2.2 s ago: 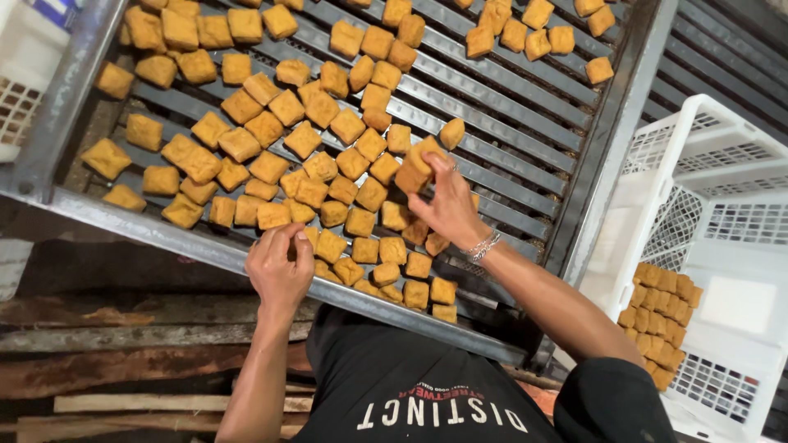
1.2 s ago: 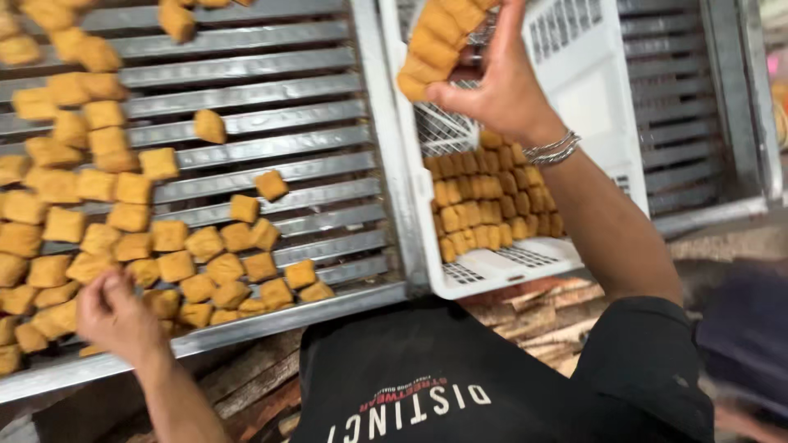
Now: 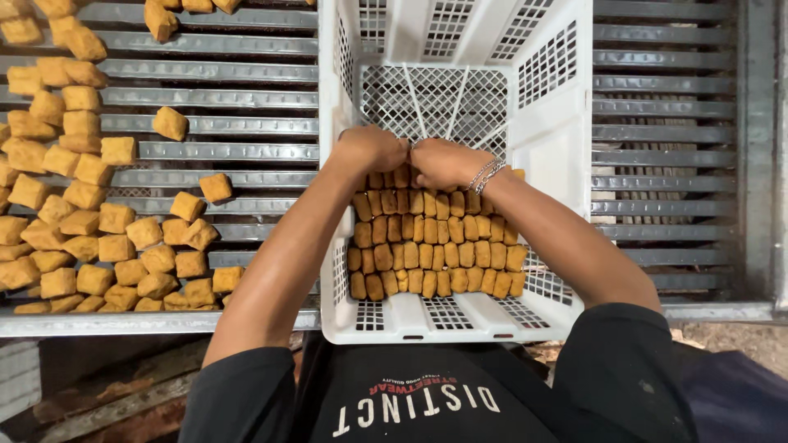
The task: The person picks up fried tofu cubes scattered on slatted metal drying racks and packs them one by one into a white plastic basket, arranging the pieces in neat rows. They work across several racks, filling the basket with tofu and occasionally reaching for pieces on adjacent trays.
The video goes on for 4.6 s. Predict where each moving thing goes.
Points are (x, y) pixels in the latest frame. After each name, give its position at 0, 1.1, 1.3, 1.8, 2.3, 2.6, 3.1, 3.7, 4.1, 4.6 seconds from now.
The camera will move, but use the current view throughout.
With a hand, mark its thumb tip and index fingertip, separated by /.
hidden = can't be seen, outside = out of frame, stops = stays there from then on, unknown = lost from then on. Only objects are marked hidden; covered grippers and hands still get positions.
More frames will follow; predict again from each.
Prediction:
stack of fried tofu cubes: hidden (213, 189) (209, 183) (199, 140) (152, 124) (165, 120) (131, 139) (121, 158) (44, 142) (46, 94)
left hand: (401, 150)/(392, 153) (68, 135)/(70, 123) (47, 141)/(56, 134) (27, 141)/(36, 134) (43, 147)/(47, 138) (42, 144)/(47, 135) (24, 141)/(31, 132) (5, 138)/(13, 130) outside/(2, 129) outside/(3, 119)
right hand: (420, 183)/(435, 177) (238, 188)/(225, 181) (229, 197)/(210, 179) (210, 146)/(212, 124) (179, 140)/(153, 117) (185, 139)/(167, 111) (148, 160)/(143, 121) (153, 187)/(119, 149) (87, 174)/(39, 123) (50, 137)/(77, 47)

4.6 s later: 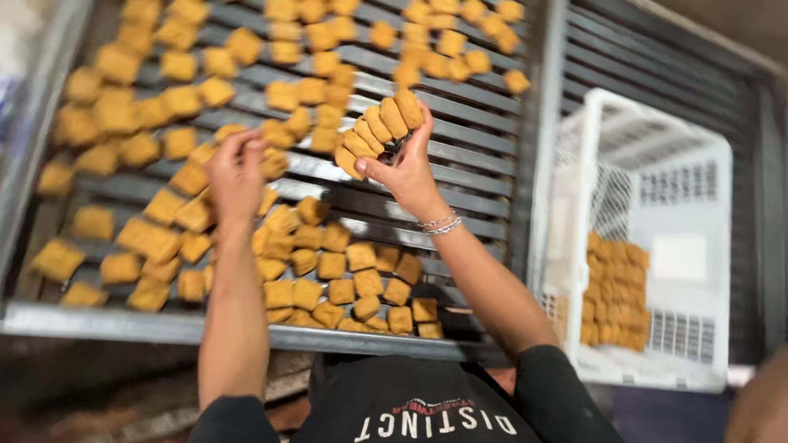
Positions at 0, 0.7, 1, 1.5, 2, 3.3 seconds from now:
stack of fried tofu cubes: (379, 130) (678, 212) (606, 212) (587, 233) (586, 236) hidden
left hand: (255, 134)/(259, 128) (340, 137)/(347, 134) (599, 197)/(606, 187) (572, 235)/(559, 229) (589, 238)/(577, 236) (290, 120)/(251, 87)
right hand: (358, 164)/(405, 98) (650, 227)/(703, 195) (614, 230)/(597, 207) (605, 239)/(581, 219) (595, 239)/(583, 218) (683, 262)/(761, 266)

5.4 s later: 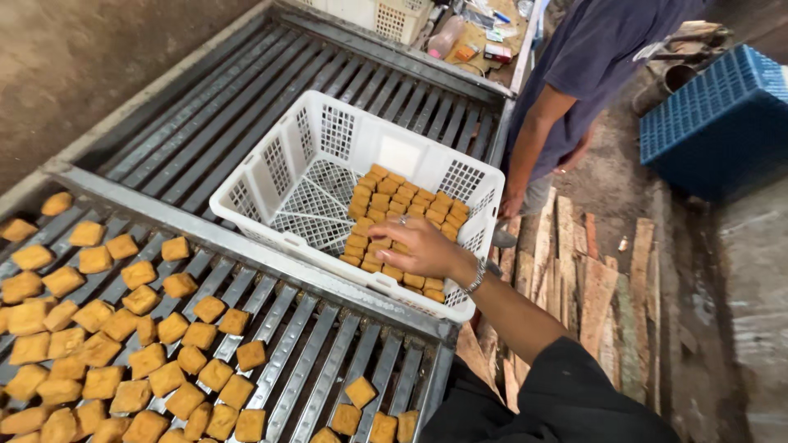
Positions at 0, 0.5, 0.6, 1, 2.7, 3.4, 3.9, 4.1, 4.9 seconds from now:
right hand: (378, 254)/(368, 233) (394, 282)/(385, 256) (407, 275)/(398, 250) (425, 258)/(416, 242) outside outside outside (170, 442)/outside outside

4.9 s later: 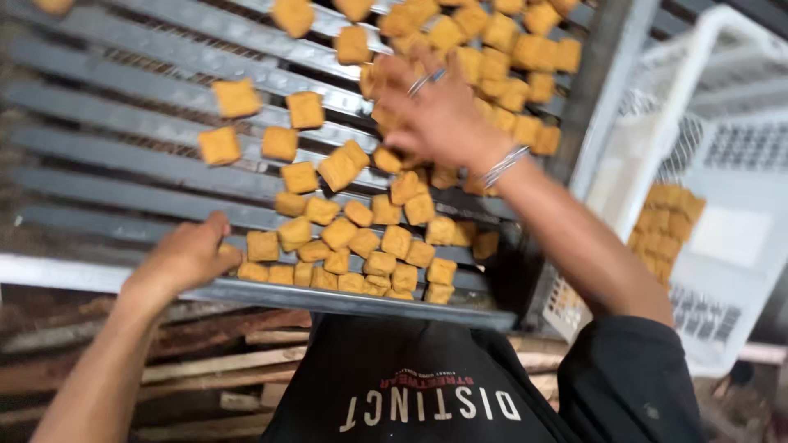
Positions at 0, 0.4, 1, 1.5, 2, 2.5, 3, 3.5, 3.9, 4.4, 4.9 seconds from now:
stack of fried tofu cubes: hidden hidden hidden (496, 182) (498, 173) (519, 121) (515, 104) (466, 61) (407, 16) (761, 115) (633, 150)
left hand: (239, 257)/(224, 234) (289, 154)/(287, 122) (358, 135)/(352, 90) (345, 130)/(344, 85) (349, 130)/(346, 90) (353, 132)/(350, 92) (355, 133)/(351, 93) (356, 129)/(353, 90) (355, 131)/(350, 90) (360, 85)/(358, 69) (692, 152)/(672, 135)
right hand: (391, 143)/(382, 99) (456, 186)/(491, 155) (472, 246)/(487, 240) (481, 197)/(498, 182) (486, 184)/(515, 167) (499, 135)/(537, 109) (485, 116)/(540, 94) (430, 88)/(473, 41) (391, 60)/outside (695, 134)/outside (599, 169)/(592, 162)

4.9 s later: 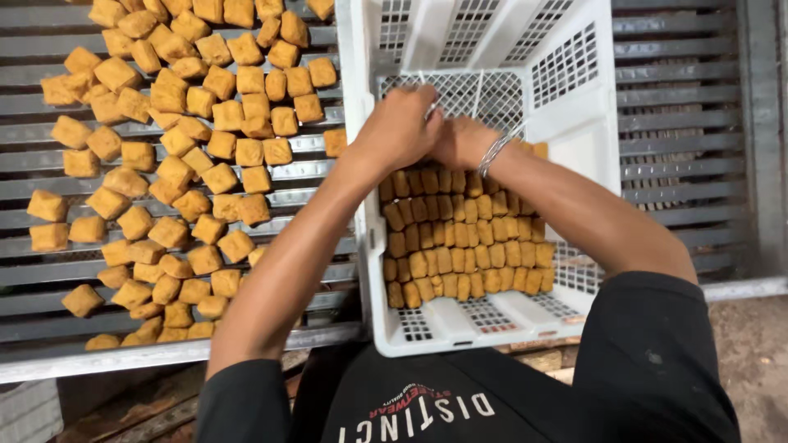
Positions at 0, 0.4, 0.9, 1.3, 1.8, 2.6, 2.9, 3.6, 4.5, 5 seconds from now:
stack of fried tofu cubes: (421, 127) (422, 157) hidden hidden hidden hidden hidden hidden hidden hidden
stack of fried tofu cubes: hidden hidden hidden hidden (288, 86) (272, 63) (241, 71) (229, 71) (172, 90) (269, 26)
left hand: (442, 110)/(431, 102) (437, 106)/(414, 130) (451, 158)/(444, 152) (172, 269)/(171, 254) (76, 235)/(80, 227) (89, 190)/(93, 182) (83, 188)/(85, 180) (81, 183)/(83, 175) (84, 182)/(86, 173) (70, 191)/(74, 181)
right hand: (443, 153)/(439, 149) (446, 154)/(458, 158) (443, 101)/(431, 90) (335, 115)/(330, 108) (302, 107)/(292, 89) (271, 81)/(271, 47) (248, 94)/(235, 49) (234, 100)/(224, 37) (193, 122)/(154, 65) (266, 80)/outside

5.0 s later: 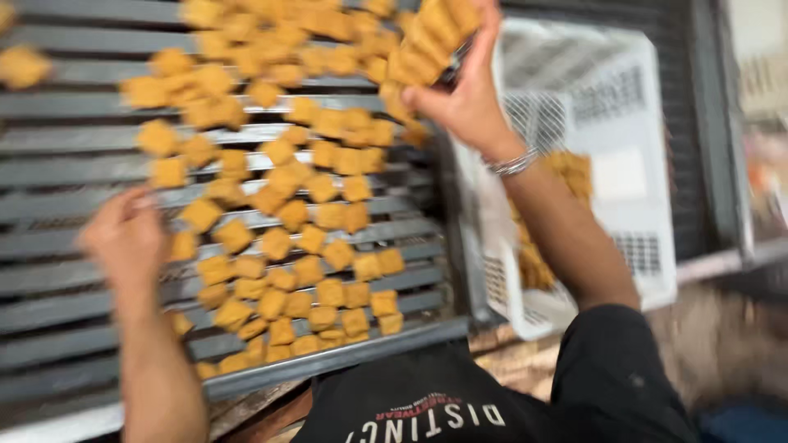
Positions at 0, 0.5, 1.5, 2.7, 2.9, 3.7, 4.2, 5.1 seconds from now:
stack of fried tofu cubes: (431, 47) (544, 113) (541, 144) hidden hidden hidden hidden hidden
stack of fried tofu cubes: hidden hidden hidden (397, 93) (363, 44) (343, 80) (312, 87) (539, 98)
left hand: (146, 202)/(148, 192) (462, 117)/(462, 108) (533, 147)/(525, 139) (134, 193)/(139, 185) (137, 193)/(140, 185) (136, 196)/(136, 187) (138, 192)/(135, 184) (288, 121)/(291, 112)
right hand: (411, 94)/(472, 15) (553, 137)/(543, 99) (565, 113)/(553, 92) (392, 100)/(399, 76) (350, 61)/(369, 37) (351, 105)/(345, 57) (322, 117)/(318, 61) (525, 127)/(551, 66)

